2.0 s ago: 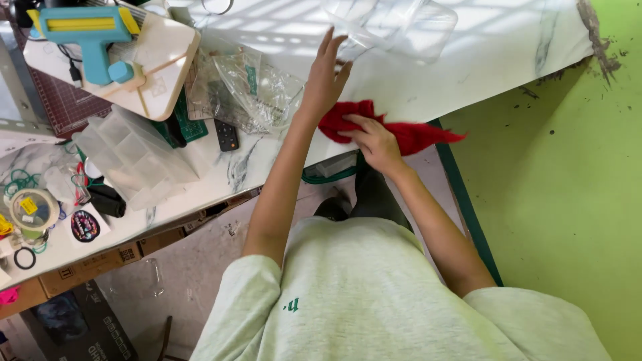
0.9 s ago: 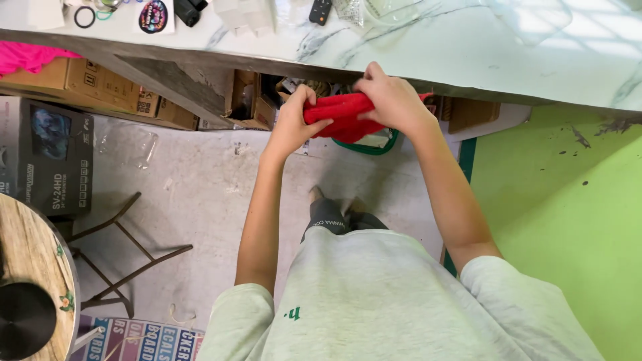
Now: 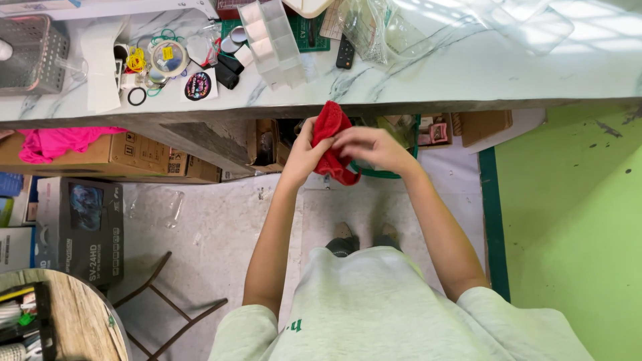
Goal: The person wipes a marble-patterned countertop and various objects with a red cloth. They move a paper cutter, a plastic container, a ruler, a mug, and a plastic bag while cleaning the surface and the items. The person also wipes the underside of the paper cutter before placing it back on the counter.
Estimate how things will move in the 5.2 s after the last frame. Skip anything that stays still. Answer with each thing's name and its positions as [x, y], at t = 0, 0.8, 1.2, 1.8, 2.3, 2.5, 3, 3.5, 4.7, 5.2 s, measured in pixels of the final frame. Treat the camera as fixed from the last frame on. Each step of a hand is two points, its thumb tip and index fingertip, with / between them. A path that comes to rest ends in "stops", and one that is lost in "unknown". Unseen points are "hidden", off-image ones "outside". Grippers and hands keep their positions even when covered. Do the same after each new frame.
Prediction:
red cloth: [332, 138] [369, 158] [458, 130] [618, 80] outside outside outside [461, 89] [276, 136] [323, 176]
clear rectangular plastic container: [522, 22] [522, 22] [522, 22] [522, 22] outside outside outside [391, 15] [294, 101] [283, 97]
left hand: [332, 136]/[328, 120] [320, 132]/[319, 122] [428, 110]/[435, 99] [593, 28]/[582, 26] [562, 11]/[553, 18] outside outside [389, 40]/[370, 25] [251, 133]/[251, 123] [298, 130]/[271, 124]
right hand: [346, 160]/[338, 142] [375, 148]/[378, 130] [480, 133]/[480, 111] outside outside outside [488, 25]/[489, 7] [396, 77]/[395, 49] [291, 145]/[281, 139] [299, 154]/[284, 135]

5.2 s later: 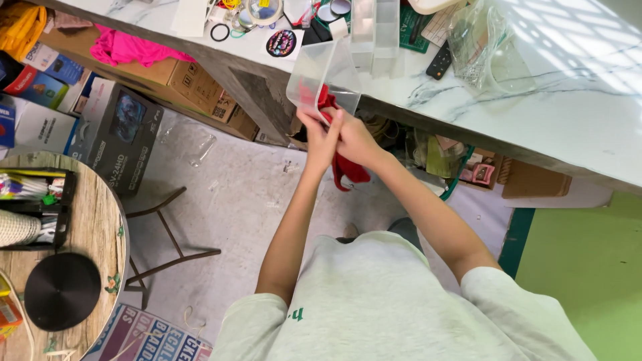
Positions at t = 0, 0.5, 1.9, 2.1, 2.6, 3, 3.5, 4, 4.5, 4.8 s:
red cloth: [346, 166] [341, 108] [357, 169] [367, 141] [384, 170] [384, 67] [346, 144] [435, 108] [636, 124] outside
clear rectangular plastic container: [325, 80] [342, 79] [367, 100] [370, 78] [370, 120] [365, 120] [345, 107] [453, 67] outside outside
left hand: [336, 113]/[311, 99] [339, 121]/[316, 104] [310, 114]/[330, 106] [364, 161]/[358, 141] [328, 122]/[321, 107] [335, 120]/[330, 132] [319, 110]/[323, 121] [409, 98]/[417, 91] [595, 18]/[593, 20] outside
right hand: [330, 137]/[321, 114] [341, 130]/[335, 118] [348, 138]/[350, 122] [357, 98]/[371, 70] [423, 61]/[401, 79] [392, 91]/[393, 75] [368, 171]/[350, 156] [431, 136]/[438, 110] outside outside

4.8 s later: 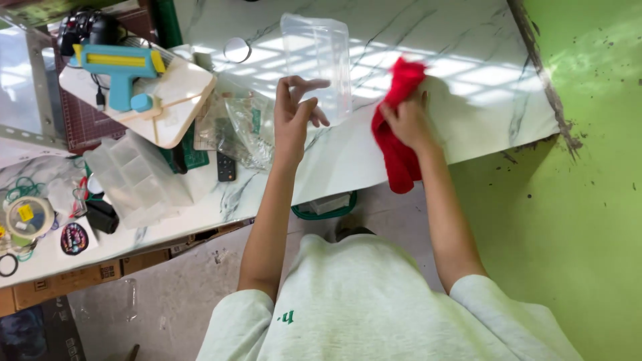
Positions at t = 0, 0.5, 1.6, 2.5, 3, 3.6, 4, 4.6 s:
red cloth: [395, 135] [330, 60] [307, 18] [280, 62] [364, 94] [355, 93] [395, 135] [431, 226]
clear rectangular plastic container: [316, 66] [393, 22] [483, 68] stops
black mug with white interior: hidden outside outside [275, 2] [305, 22] [305, 22] [305, 22] hidden
round pin badge: [237, 50] [237, 50] [237, 50] [237, 50] [237, 50] [283, 100] [334, 171] [332, 229]
left hand: [313, 100]/[305, 86] [388, 39]/[400, 23] outside outside [272, 45]/[249, 30] [284, 104]/[282, 100] [332, 169]/[332, 161] [323, 212]/[327, 208]
right hand: [389, 108]/[397, 100] [328, 63]/[331, 49] outside [243, 48]/[238, 36] [286, 72]/[269, 57] [282, 98]/[266, 89] [333, 136]/[321, 129] [375, 222]/[362, 210]

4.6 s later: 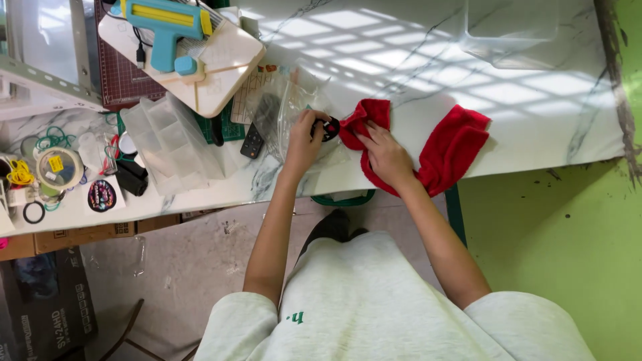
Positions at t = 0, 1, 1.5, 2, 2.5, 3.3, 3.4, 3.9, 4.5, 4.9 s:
red cloth: [426, 155] [332, 266] [229, 276] [177, 317] [189, 321] [163, 323] [162, 324] [202, 317] [163, 341] [216, 317]
round pin badge: [327, 128] [299, 254] outside outside outside hidden hidden hidden hidden hidden
left hand: [320, 125]/[324, 121] [297, 234]/[299, 228] [236, 278]/[225, 256] [145, 325]/[137, 316] [170, 320]/[173, 305] [126, 327]/[121, 314] [110, 321]/[102, 312] [203, 325]/[172, 298] [165, 343]/[158, 325] [207, 318]/[209, 295]
right hand: [371, 148]/[360, 133] [345, 240]/[339, 230] [240, 264]/[234, 261] [218, 242]/[214, 249] [208, 272]/[207, 269] [226, 336]/[206, 309] [230, 335]/[217, 317] [218, 313]/[204, 295] [168, 350]/[175, 327] [231, 311]/[238, 294]

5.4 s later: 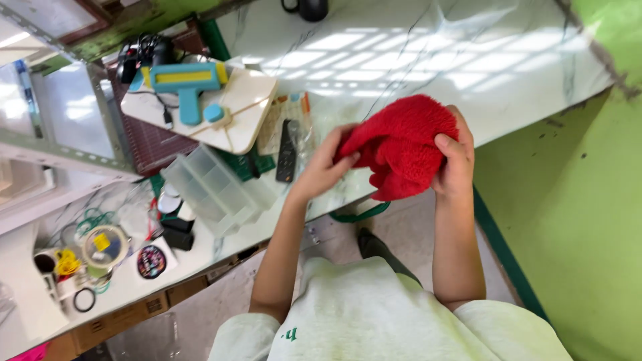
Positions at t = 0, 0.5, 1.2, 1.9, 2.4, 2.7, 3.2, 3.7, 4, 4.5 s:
red cloth: [403, 143] [398, 64] [382, 81] [382, 81] [400, 134] [378, 152] [309, 238] [313, 287] [325, 275] [341, 286]
black mug with white interior: [312, 9] outside [341, 13] [290, 140] [291, 169] [312, 183] [312, 256] [297, 298] [294, 285] [316, 254]
left hand: [354, 156]/[357, 126] outside [343, 43]/[335, 33] [309, 163]/[296, 161] [270, 195]/[260, 178] [281, 188]/[289, 164] [285, 239]/[307, 219] [316, 319]/[298, 283] [308, 317]/[305, 294] [334, 293]/[335, 261]
right hand: [440, 136]/[431, 119] [380, 94]/[374, 66] [371, 50]/[369, 41] [351, 119]/[347, 98] [389, 129]/[392, 119] [389, 172]/[390, 148] [339, 258]/[335, 241] [321, 300]/[319, 298] [329, 296]/[317, 289] [334, 294]/[323, 283]

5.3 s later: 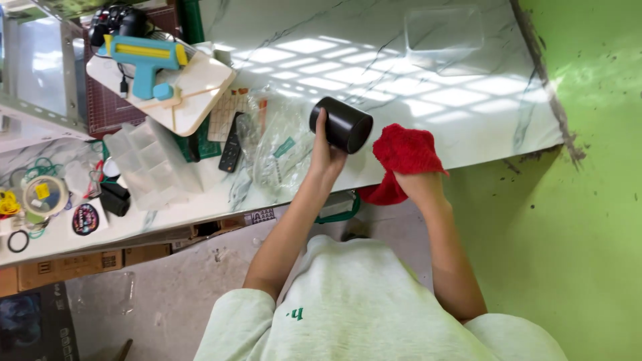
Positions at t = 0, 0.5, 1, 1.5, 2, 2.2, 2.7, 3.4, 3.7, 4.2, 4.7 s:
red cloth: [404, 155] [419, 73] [381, 103] [377, 116] [392, 132] stops
black mug with white interior: [341, 124] [337, 60] [352, 56] stops
clear plastic bag with teal label: [281, 150] [281, 150] [281, 150] [291, 147] [268, 198] [245, 219] [208, 287] [197, 300] [197, 287] [203, 274] [209, 269]
left hand: [320, 115]/[340, 115] [362, 70]/[322, 45] [336, 85]/[315, 58] [280, 145]/[266, 143] [250, 220]/[234, 212] [198, 274]/[191, 269] [132, 359]/[135, 354] outside outside/[110, 347] [151, 331]/[164, 324] [142, 329]/[138, 313]
right hand: [385, 154]/[382, 144] [410, 59]/[415, 38] [366, 104]/[360, 84] [356, 140]/[345, 131] [259, 184]/[251, 177] [242, 189]/[240, 182] [188, 230]/[184, 224] [191, 234]/[185, 234] [200, 226]/[206, 232] [194, 215]/[197, 221] [211, 212]/[208, 212]

